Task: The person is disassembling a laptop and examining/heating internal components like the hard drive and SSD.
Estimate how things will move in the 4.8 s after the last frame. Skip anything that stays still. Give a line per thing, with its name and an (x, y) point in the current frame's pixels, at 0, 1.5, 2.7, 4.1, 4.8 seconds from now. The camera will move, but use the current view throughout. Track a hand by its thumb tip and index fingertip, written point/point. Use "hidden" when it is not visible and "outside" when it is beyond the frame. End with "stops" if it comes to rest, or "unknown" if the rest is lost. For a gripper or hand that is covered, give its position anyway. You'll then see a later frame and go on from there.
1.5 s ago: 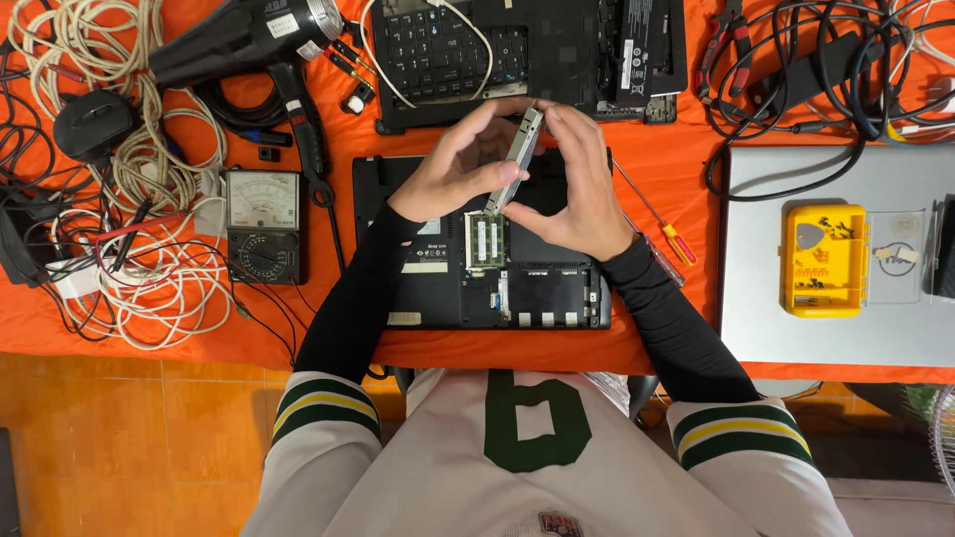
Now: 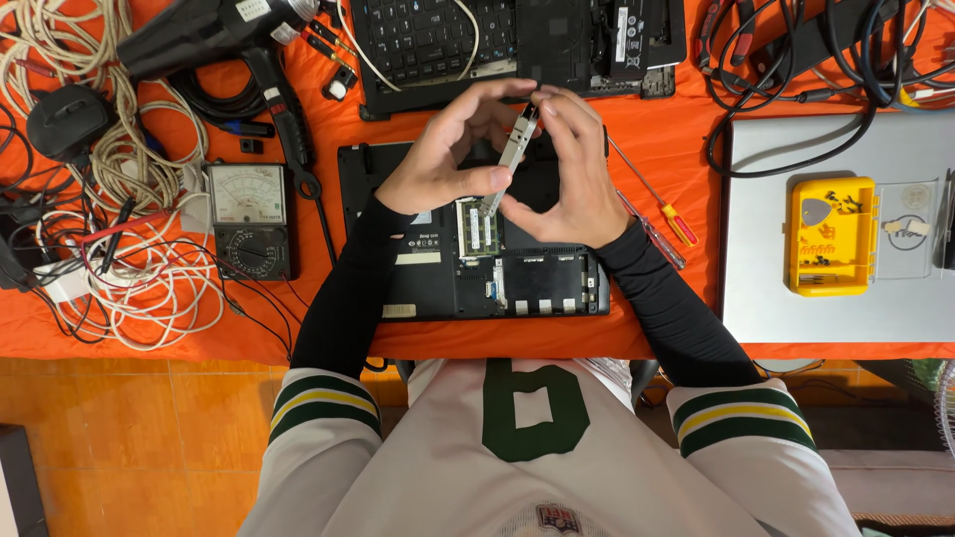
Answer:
black hair dryer: (224, 30) (224, 30) (224, 30) (240, 1) (491, 54)
silver SSD with white label: (515, 155) (555, 135) (508, 128) (440, 166) (440, 166)
dark gray metal drive caddy: (506, 154) (484, 105) (382, 49) (158, 105) (252, 45)
left hand: (509, 180)/(526, 91) (462, 112)/(489, 46) (346, 45)/(374, 5) (137, 159)/(123, 122) (199, 83)/(223, 23)
right hand: (501, 193)/(544, 107) (504, 184)/(590, 75) (518, 153)/(579, 53) (273, 83)/(304, 61) (486, 143)/(481, 121)

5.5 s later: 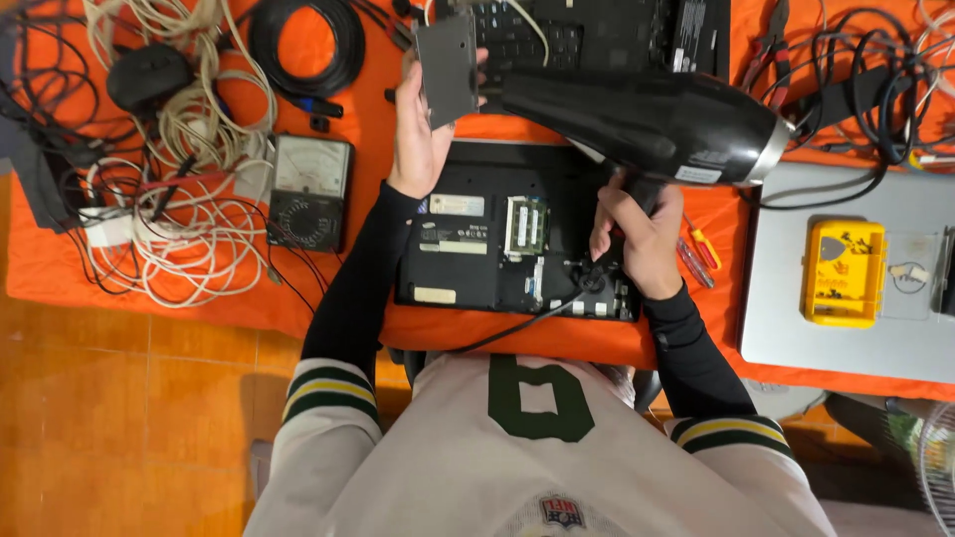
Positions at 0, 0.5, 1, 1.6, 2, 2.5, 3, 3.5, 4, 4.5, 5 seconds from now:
black hair dryer: (657, 128) (652, 122) (653, 128) (657, 130) (662, 120) (662, 126) (654, 124) (637, 128) (626, 132) (650, 135) (660, 129)
dark gray metal drive caddy: (448, 69) (481, 86) (480, 96) (477, 94) (475, 90) (471, 86) (460, 90) (447, 84) (443, 74) (472, 85) (476, 84)
left hand: (409, 70)/(457, 46) (463, 92)/(471, 55) (472, 104)/(475, 61) (469, 99)/(472, 58) (466, 101)/(466, 51) (471, 114)/(460, 56) (449, 99)/(452, 41) (428, 94)/(439, 37) (432, 89)/(430, 34) (461, 112)/(463, 71) (457, 114)/(469, 83)
right hand: (610, 191)/(614, 198) (606, 193)/(608, 202) (608, 196)/(610, 197) (608, 199)/(611, 199) (611, 195)/(614, 188) (612, 199)/(615, 191) (608, 197)/(609, 189) (598, 202)/(600, 191) (592, 207)/(595, 198) (605, 207)/(608, 198) (611, 201)/(616, 190)

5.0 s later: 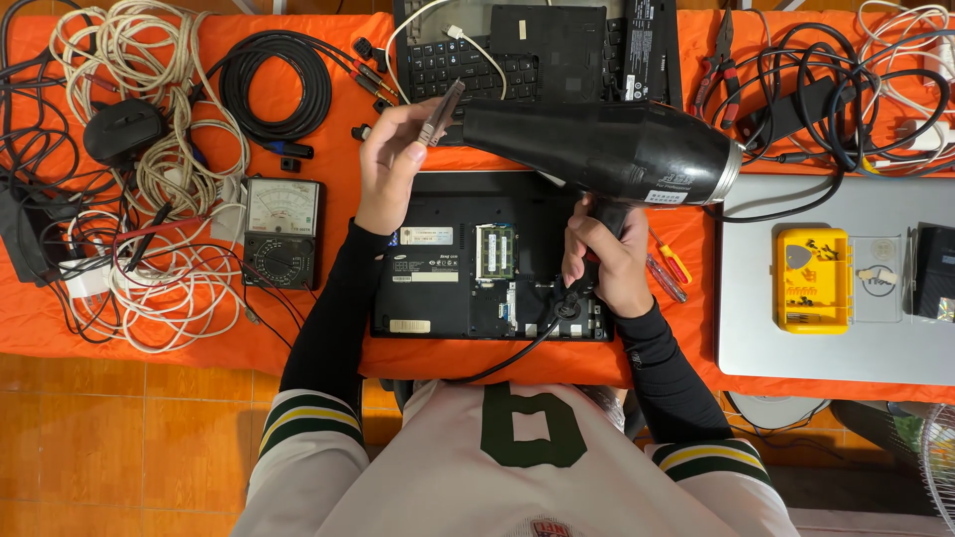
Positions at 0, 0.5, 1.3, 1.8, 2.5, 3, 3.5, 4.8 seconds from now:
black hair dryer: (615, 152) (606, 152) (597, 152) (595, 154) (593, 152) (593, 157) (592, 156) (602, 155)
dark gray metal drive caddy: (440, 116) (403, 110) (399, 103) (408, 104) (389, 99) (396, 108) (400, 107) (451, 138)
left hand: (423, 146)/(433, 116) (380, 117)/(396, 78) (354, 101)/(409, 75) (440, 136)/(384, 67) (366, 103)/(385, 69) (364, 114)/(389, 67) (388, 139)/(376, 61) (453, 170)/(454, 100)
right hand: (577, 222)/(581, 211) (571, 221)/(572, 211) (565, 223)/(565, 214) (565, 224)/(568, 214) (564, 223)/(568, 213) (561, 226)/(563, 219) (562, 225)/(565, 218) (570, 226)/(572, 214)

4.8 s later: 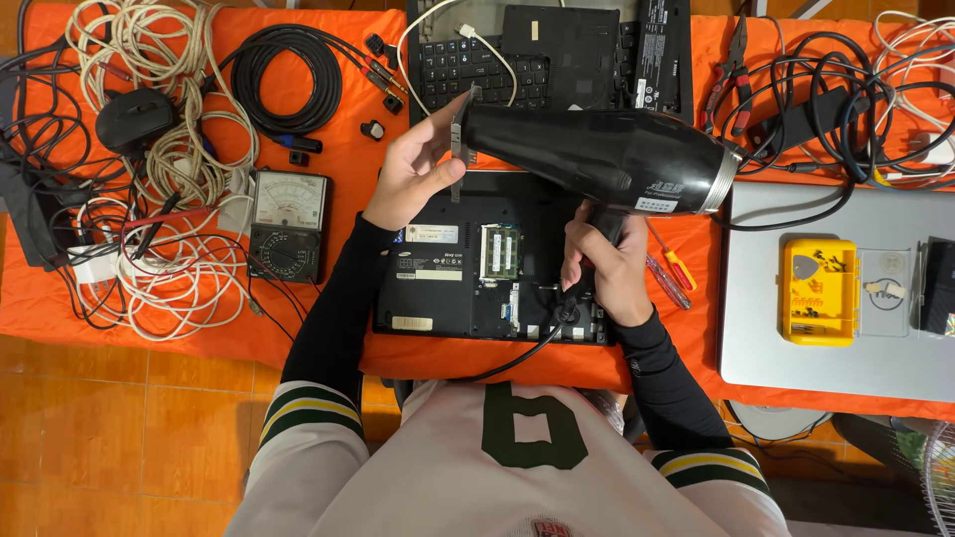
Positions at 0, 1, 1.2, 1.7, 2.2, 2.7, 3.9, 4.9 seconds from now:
black hair dryer: (612, 160) (613, 159) (614, 159) (613, 159) (617, 157) (616, 159) (613, 158) (684, 142)
dark gray metal drive caddy: (463, 137) (462, 135) (463, 137) (461, 136) (456, 138) (456, 139) (423, 101) (438, 107)
left hand: (464, 168)/(467, 99) (460, 157)/(467, 100) (459, 157)/(467, 101) (458, 156)/(467, 106) (450, 146)/(456, 118) (452, 148)/(457, 122) (445, 142)/(404, 67) (579, 154)/(543, 112)
right hand: (577, 228)/(579, 217) (577, 228)/(578, 217) (577, 228)/(579, 219) (576, 228)/(580, 216) (579, 227)/(582, 222) (577, 230)/(579, 219) (577, 225)/(579, 222) (621, 204)/(624, 197)

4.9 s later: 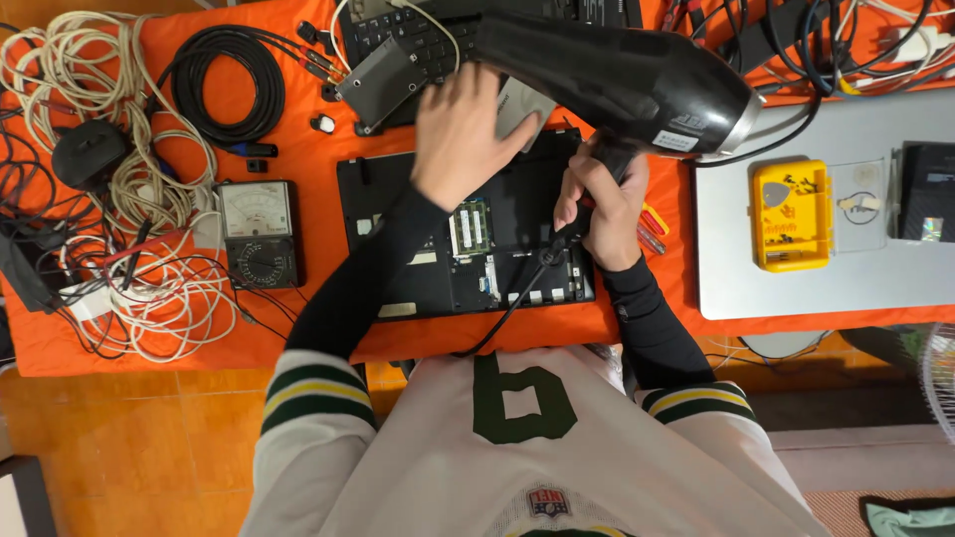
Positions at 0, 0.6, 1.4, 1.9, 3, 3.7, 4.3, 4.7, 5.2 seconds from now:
black hair dryer: (634, 87) (620, 92) (603, 95) (578, 106) (591, 109) (586, 112) (586, 110) (589, 108) (591, 102)
silver SSD with white label: (522, 110) (453, 87) (470, 132) (378, 80) (386, 74) (383, 101) stops
left hand: (535, 116)/(491, 78) (466, 100)/(456, 58) (480, 147)/(469, 92) (335, 82)/(343, 26) (419, 104)/(364, 57) (337, 89)/(365, 36) (347, 93)/(372, 43) (340, 88)/(362, 49) (384, 105)/(376, 52)
right hand: (580, 162)/(583, 154) (579, 170)/(582, 160) (568, 172)/(572, 158) (549, 183)/(549, 188) (563, 178)/(566, 175) (555, 185)/(560, 176) stops

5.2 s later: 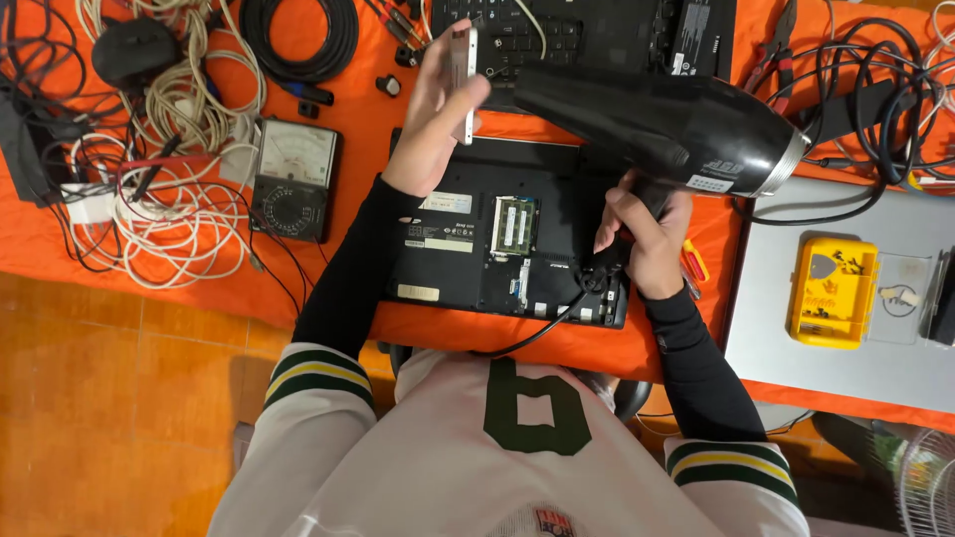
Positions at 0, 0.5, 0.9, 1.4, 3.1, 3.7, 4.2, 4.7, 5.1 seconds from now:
black hair dryer: (671, 130) (664, 138) (663, 135) (663, 134) (655, 135) stops
silver SSD with white label: (464, 84) (460, 82) (459, 93) (459, 83) (457, 98) (458, 69) (471, 81) (478, 84) (489, 98)
left hand: (461, 84)/(464, 29) (489, 104)/(441, 27) (485, 108)/(460, 37) (484, 107)/(448, 31) (447, 83)/(479, 86) (486, 99)/(438, 31) (460, 88)/(467, 39) (471, 104)/(470, 32) (481, 119)/(480, 41)

